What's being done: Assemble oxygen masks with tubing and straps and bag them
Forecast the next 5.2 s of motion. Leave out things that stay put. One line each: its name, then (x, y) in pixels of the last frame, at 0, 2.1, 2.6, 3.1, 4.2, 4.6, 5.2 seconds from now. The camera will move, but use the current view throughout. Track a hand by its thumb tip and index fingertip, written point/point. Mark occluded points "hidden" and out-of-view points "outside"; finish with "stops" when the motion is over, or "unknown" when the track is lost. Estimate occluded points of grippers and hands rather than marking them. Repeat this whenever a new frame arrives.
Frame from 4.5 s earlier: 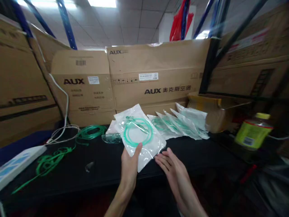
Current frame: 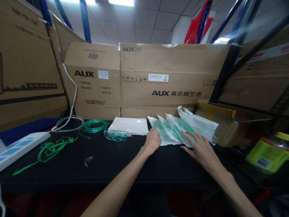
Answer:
clear green oxygen mask: (122, 136) (122, 136) (122, 136) (122, 136) (119, 136) (138, 151) (135, 154)
left hand: (158, 134)/(156, 127) (157, 166)/(152, 183) (157, 167)/(153, 183) (147, 173)/(144, 186) (109, 134)/(114, 130) (91, 164)/(96, 154) (93, 165)/(99, 154)

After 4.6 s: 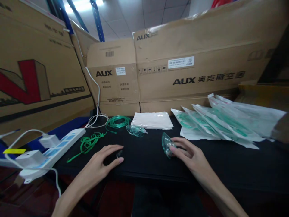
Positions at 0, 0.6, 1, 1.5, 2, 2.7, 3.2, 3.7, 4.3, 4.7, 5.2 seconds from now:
clear green oxygen mask: (168, 146) (166, 149) (166, 151) (165, 151) (165, 151) (166, 151) (165, 150) (165, 151) (166, 150) (171, 152) (178, 156)
small metal nose clip: hidden (123, 153) (120, 155) hidden hidden (154, 157) (154, 157) (154, 157) (154, 157) (154, 157) (172, 146)
left hand: (123, 157)/(125, 147) (125, 158)/(128, 148) (128, 160)/(131, 151) (128, 153)/(130, 155) (146, 152)/(147, 154) (119, 168)/(121, 164) (116, 153)/(119, 152) (128, 148)/(126, 150) (131, 151)/(130, 145) (153, 155)/(154, 158) (170, 146)/(171, 146)
right hand: (171, 147)/(170, 141) (169, 151)/(167, 144) (168, 153)/(166, 145) (168, 152)/(165, 145) (169, 152)/(166, 145) (170, 152)/(166, 145) (170, 153)/(166, 146) (170, 154)/(166, 146) (170, 152)/(167, 145) (173, 153)/(169, 145) (179, 155)/(174, 151)

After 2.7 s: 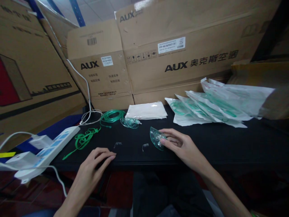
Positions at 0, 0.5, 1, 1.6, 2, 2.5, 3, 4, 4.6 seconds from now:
clear green oxygen mask: (157, 139) (157, 138) (156, 139) (157, 138) (163, 139) (169, 142) (170, 142) (169, 144) (168, 143)
small metal nose clip: (145, 146) (145, 146) (145, 146) (145, 146) (146, 145) (161, 133) (164, 136) (163, 138) (161, 140)
left hand: (112, 160)/(115, 156) (110, 147)/(113, 146) (121, 141)/(120, 143) (124, 143)/(123, 138) (145, 144)/(147, 147) (161, 134)/(162, 134) (163, 138)/(163, 135) stops
right hand: (160, 140)/(158, 133) (160, 140)/(157, 134) (160, 141)/(157, 134) (160, 140)/(158, 133) (164, 140)/(160, 133) (170, 141)/(165, 138) (168, 138)/(163, 139) (167, 141)/(163, 140) (167, 144)/(161, 139)

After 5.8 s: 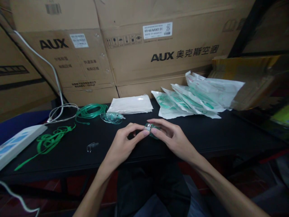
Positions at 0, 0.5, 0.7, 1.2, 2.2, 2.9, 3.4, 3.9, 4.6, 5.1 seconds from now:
clear green oxygen mask: (153, 130) (155, 137) (155, 137) (151, 131) (149, 128) (150, 128) (149, 128) (150, 127) (148, 127) (148, 131)
small metal nose clip: (148, 127) (151, 134) (152, 133) (151, 127) (149, 126) (150, 126) (150, 127) (151, 127) (149, 126) (150, 130)
left hand: (149, 132)/(150, 131) (151, 135)/(150, 136) (151, 133)/(150, 136) (149, 125)/(148, 124) (148, 126)/(149, 123) (149, 126)/(150, 124) (147, 126)/(148, 125) (149, 128)/(148, 127) stops
right hand: (151, 131)/(147, 123) (153, 133)/(153, 128) (153, 132)/(153, 127) (154, 127)/(151, 123) (151, 128)/(150, 126) (153, 128)/(151, 125) (152, 128)/(151, 126) (154, 129)/(153, 130) (152, 130)/(149, 129) (152, 134)/(149, 132)

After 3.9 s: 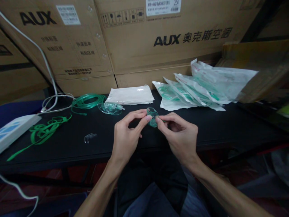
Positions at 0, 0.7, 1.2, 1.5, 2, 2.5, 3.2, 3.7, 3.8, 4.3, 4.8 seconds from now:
clear green oxygen mask: (152, 118) (150, 117) (150, 121) (151, 123) (152, 131) (147, 123) (149, 123) (150, 124) (150, 124) (149, 124) (146, 121)
small metal nose clip: (153, 118) (151, 117) (152, 120) (153, 121) (152, 123) (148, 117) (148, 119) (148, 121) (148, 121) (148, 120) (146, 116)
left hand: (151, 118)/(150, 118) (150, 116)/(149, 118) (151, 118)/(151, 117) (150, 118)/(150, 118) (150, 124)/(150, 124) (144, 115)/(146, 118) (143, 120)/(142, 121) (144, 122)/(142, 124) (144, 122)/(143, 125) (144, 122)/(140, 122) (143, 121)/(147, 118)
right hand: (156, 120)/(155, 120) (154, 121)/(152, 119) (154, 124)/(151, 123) (155, 124)/(153, 123) (153, 123)/(151, 124) (150, 126)/(146, 116) (152, 133)/(150, 118) (153, 133)/(148, 119) (153, 134)/(148, 119) (150, 133)/(152, 113) (150, 122)/(144, 116)

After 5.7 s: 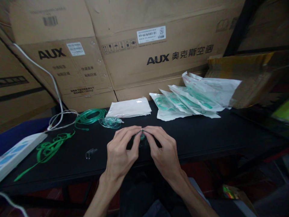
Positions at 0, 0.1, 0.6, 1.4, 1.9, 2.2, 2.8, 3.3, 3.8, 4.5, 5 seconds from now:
clear green oxygen mask: (143, 136) (143, 136) (141, 133) (141, 136) (138, 135) (146, 129) (143, 131) (143, 131) (146, 128) (173, 124) (166, 125)
small metal nose clip: (143, 130) (143, 130) (141, 131) (142, 137) hidden hidden hidden hidden hidden hidden hidden
green elastic strap: hidden hidden hidden hidden hidden hidden (49, 149) outside (74, 76) (139, 136) (141, 138)
left hand: (139, 134)/(143, 132) (140, 134)/(144, 131) (138, 133)/(141, 129) (140, 138)/(140, 122) (133, 140)/(137, 128) (118, 136)/(124, 117) (50, 146)/(52, 145) outside outside (131, 145)/(135, 144) (140, 136)/(139, 135)
right hand: (148, 133)/(138, 133) (147, 132)/(139, 132) (145, 134)/(141, 125) (147, 137)/(140, 129) (133, 148)/(136, 123) (142, 131)/(146, 120) (139, 133)/(143, 122) (141, 134)/(143, 122) (144, 129)/(148, 120) (172, 121)/(172, 114) (166, 125)/(165, 118)

